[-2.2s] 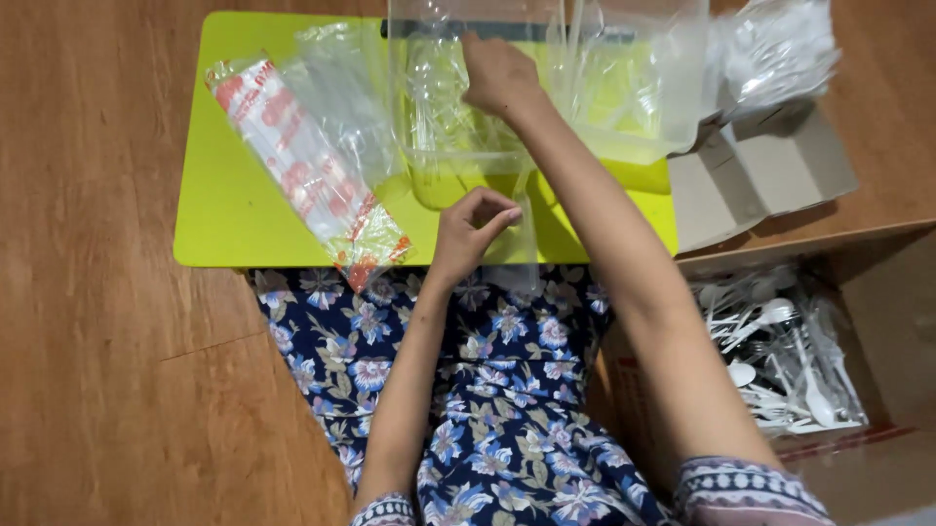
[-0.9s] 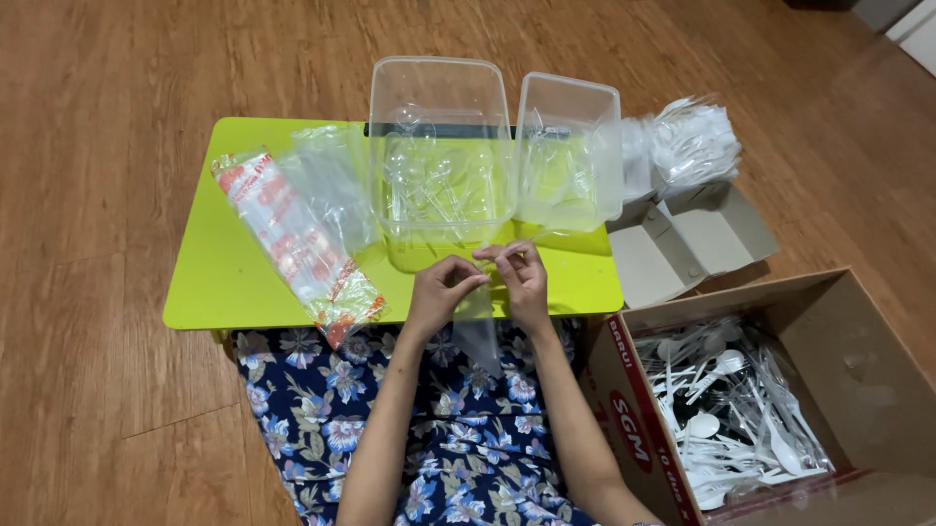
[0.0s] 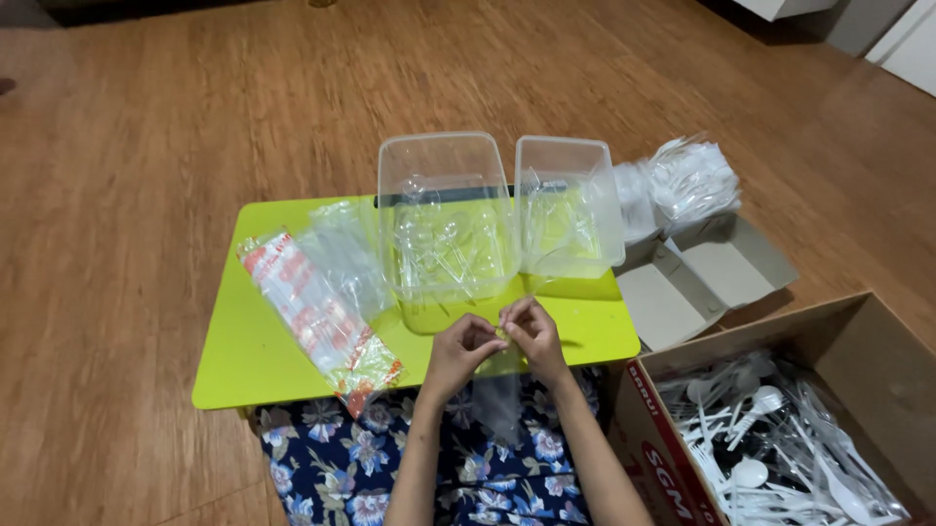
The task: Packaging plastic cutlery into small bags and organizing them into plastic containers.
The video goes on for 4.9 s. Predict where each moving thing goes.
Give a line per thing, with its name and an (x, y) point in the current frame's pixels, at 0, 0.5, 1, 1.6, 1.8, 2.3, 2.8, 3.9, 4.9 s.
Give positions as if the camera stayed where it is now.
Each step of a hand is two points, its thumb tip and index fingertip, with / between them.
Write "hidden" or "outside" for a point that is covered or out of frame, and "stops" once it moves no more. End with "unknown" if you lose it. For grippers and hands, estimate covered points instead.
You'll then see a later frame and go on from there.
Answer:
small clear plastic bag: (499, 390) (488, 388) (490, 388) (500, 386) (495, 384) (489, 385) (492, 396) (477, 391) (354, 317)
clear plastic spoon: (524, 300) (523, 309) (528, 288) (529, 319) (521, 321) (503, 341) (492, 383) (478, 388) (353, 318)
left hand: (505, 345)/(495, 332) (505, 342)/(496, 330) (506, 340)/(496, 331) (505, 347)/(501, 339) (504, 344)/(499, 329) (504, 345)/(497, 320) (498, 335)/(491, 314) (496, 334)/(485, 307) (344, 267)/(315, 233)
right hand: (504, 321)/(512, 321) (516, 311)/(519, 305) (507, 312)/(500, 319) (564, 291)/(579, 278) (552, 293)/(571, 273) (522, 305)/(524, 282) (498, 321)/(496, 311) (494, 333)/(505, 336) (503, 325)/(515, 318)

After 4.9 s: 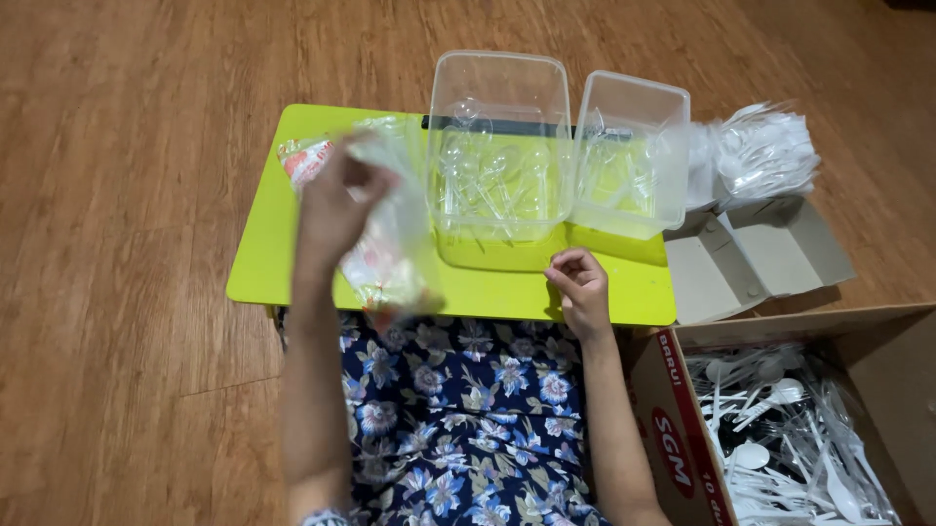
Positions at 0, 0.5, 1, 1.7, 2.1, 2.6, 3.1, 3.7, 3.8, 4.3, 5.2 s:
red-printed pack of plastic bags: (355, 241) (355, 241) (350, 226) (343, 221) (344, 221) (345, 220) (346, 222) (346, 218) stops
small clear plastic bag: (398, 234) (389, 182) (397, 176) stops
left hand: (396, 177)/(370, 135) (399, 208)/(402, 194) (404, 241)/(400, 212) (391, 263)/(357, 230) (391, 263)/(355, 230) (388, 262)/(355, 230) (389, 262)/(352, 232) (386, 264)/(347, 233) (385, 263)/(348, 233) (388, 264)/(351, 232) (380, 267)/(352, 234)
right hand: (543, 270)/(557, 264) (491, 292)/(498, 284) (418, 301)/(420, 284) (424, 285)/(410, 287) (422, 313)/(404, 297) (399, 339)/(398, 291) (398, 337)/(396, 291) (392, 331)/(390, 280) (389, 330)/(388, 277) (395, 315)/(400, 289) (399, 310)/(394, 291)

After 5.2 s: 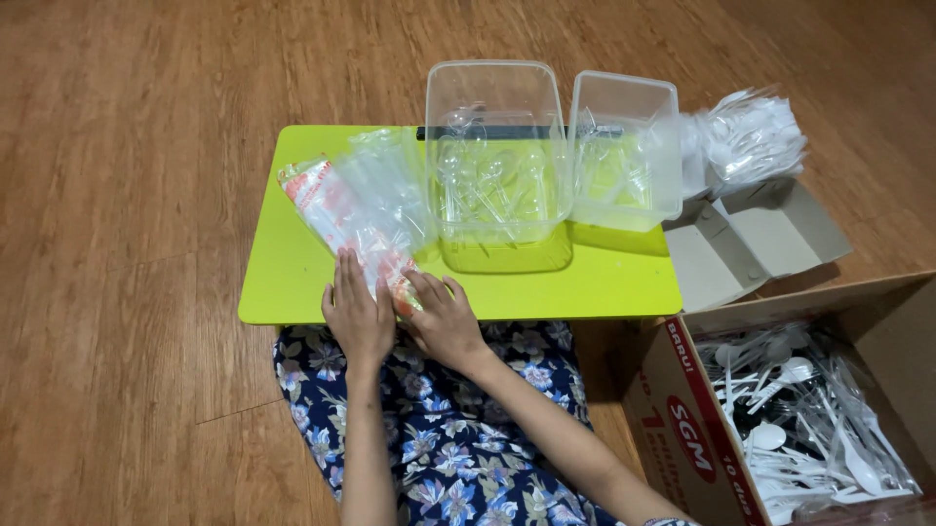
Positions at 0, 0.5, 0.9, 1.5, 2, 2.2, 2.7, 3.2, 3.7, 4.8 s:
small clear plastic bag: hidden hidden (409, 309) (507, 337) (559, 294) (555, 300) stops
left hand: (382, 280)/(352, 251) (384, 282)/(353, 251) (387, 282)/(353, 250) (540, 293)/(520, 244) (568, 269)/(564, 245) (564, 267)/(562, 258) (562, 263)/(558, 247) (557, 269)/(570, 255) (564, 262)/(573, 263) (567, 267)/(567, 265)
right hand: (403, 321)/(398, 303) (411, 320)/(421, 323) (410, 333)/(412, 336) (520, 260)/(523, 256) (598, 183)/(605, 179) (607, 192)/(612, 180) (694, 432)/(689, 397) (630, 249)/(636, 216) (593, 180)/(606, 160) (602, 190)/(607, 173)

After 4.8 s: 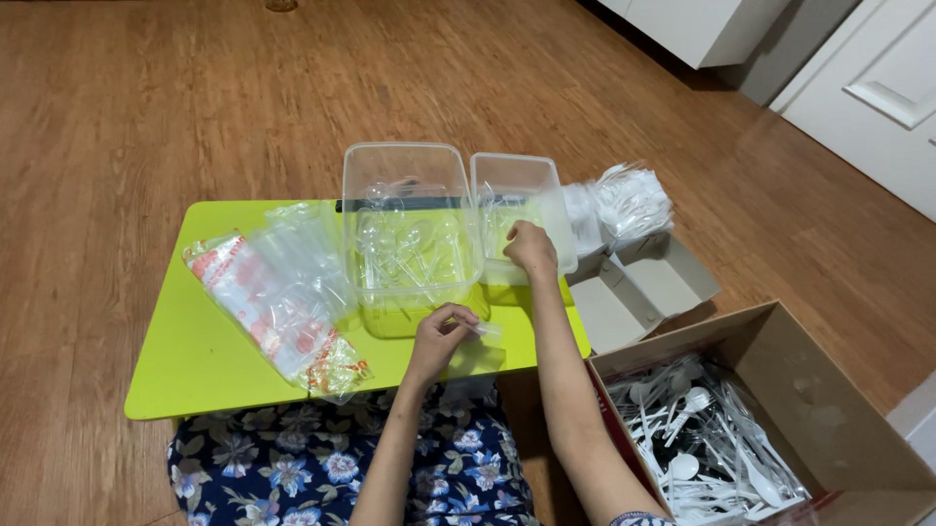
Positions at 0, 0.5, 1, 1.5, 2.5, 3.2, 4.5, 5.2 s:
clear plastic fork: hidden (530, 206) (543, 296) (543, 291) (510, 305) (486, 337) (466, 378) (480, 381)
left hand: (481, 324)/(481, 323) (482, 322)/(479, 316) (481, 325)/(484, 306) (478, 327)/(480, 319) (488, 333)/(483, 317) (480, 330)/(469, 300) (475, 328)/(472, 310) (488, 339)/(481, 326)
right hand: (508, 253)/(511, 238) (519, 208)/(528, 184) (519, 296)/(502, 298) (521, 294)/(504, 298) (509, 298)/(490, 315) (500, 300)/(502, 295) (405, 266)/(399, 251) (511, 300)/(513, 298)

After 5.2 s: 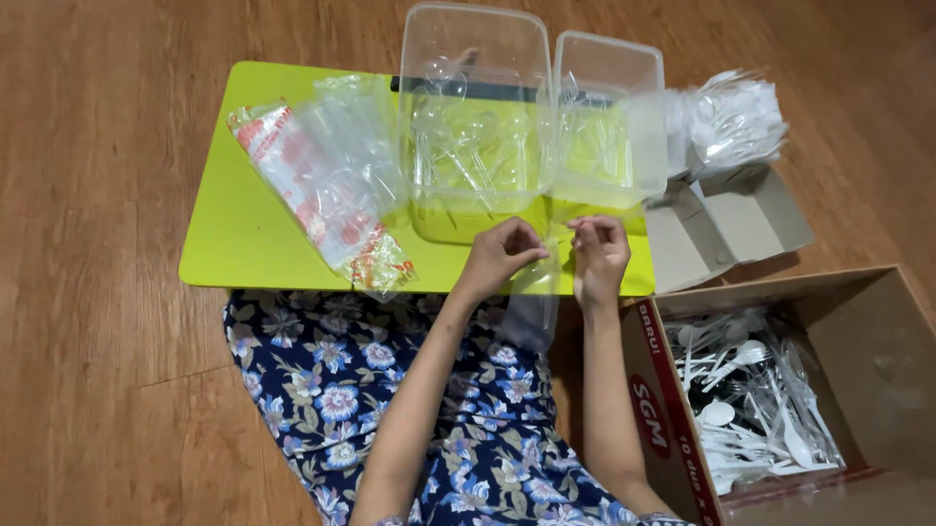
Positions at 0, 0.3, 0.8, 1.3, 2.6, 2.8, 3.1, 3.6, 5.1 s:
small clear plastic bag: (532, 298) (534, 303) (536, 305) (536, 305) (527, 310) (532, 310) (529, 315) (527, 317) (518, 315)
clear plastic fork: (531, 302) (532, 307) (533, 309) (534, 309) (525, 314) (530, 315) (528, 319) (524, 321) hidden
clear plastic spoon: (600, 213) (612, 211) (605, 210) (608, 211) (584, 205) (560, 227) (579, 224) (579, 229) (527, 288)
left hand: (547, 260)/(542, 245) (552, 258)/(546, 242) (552, 260)/(546, 247) (550, 261)/(546, 247) (556, 263)/(550, 228) (553, 264)/(551, 227) (554, 269)/(558, 240) (554, 271)/(560, 243) (545, 250)/(544, 224)
right hand: (582, 220)/(585, 219) (586, 222)/(586, 219) (590, 221)/(587, 217) (580, 223)/(576, 221) (560, 230)/(566, 221) (542, 240)/(569, 207) (587, 218)/(626, 189) (582, 227)/(630, 192) (558, 234)/(575, 196)

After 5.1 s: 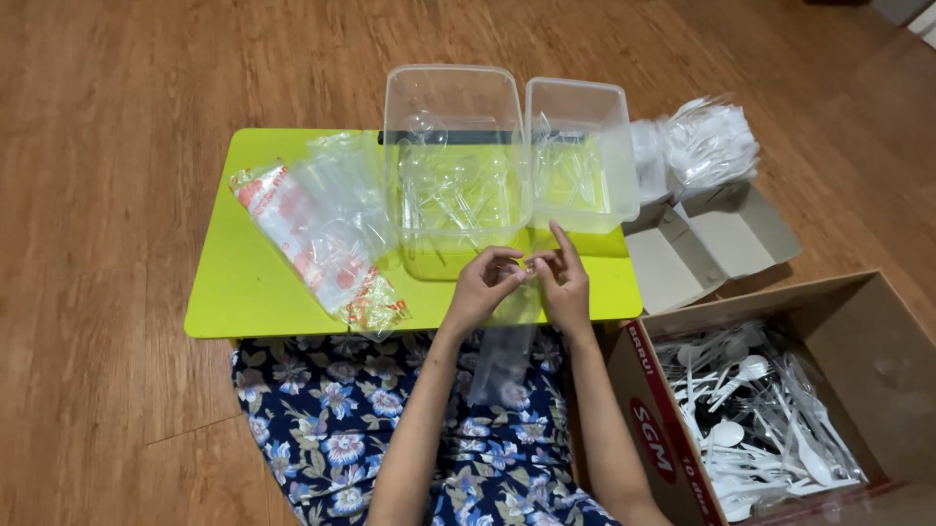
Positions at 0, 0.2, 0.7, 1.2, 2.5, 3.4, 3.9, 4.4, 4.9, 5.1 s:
small clear plastic bag: (505, 340) (501, 340) (495, 335) (498, 339) (353, 214) (353, 202) stops
small clear plastic bag: hidden hidden hidden hidden hidden hidden hidden (381, 337) (474, 402) (485, 396)
clear plastic spoon: (512, 314) (497, 344) (492, 341) (495, 344) hidden hidden hidden hidden hidden hidden
left hand: (525, 276)/(523, 252) (524, 275)/(521, 251) (517, 269)/(512, 248) (520, 270)/(510, 248) (370, 197)/(366, 183) (309, 274)/(286, 257) (307, 279)/(291, 263) (311, 286)/(304, 272) (326, 294)/(296, 278) (443, 358)/(434, 321)
right hand: (538, 261)/(550, 223) (545, 258)/(539, 238) (541, 257)/(541, 250) (521, 287)/(527, 277) (541, 259)/(540, 252) (355, 348)/(352, 297) (388, 332)/(383, 327) (401, 376)/(406, 376) (493, 372)/(488, 367) (490, 355)/(485, 349)

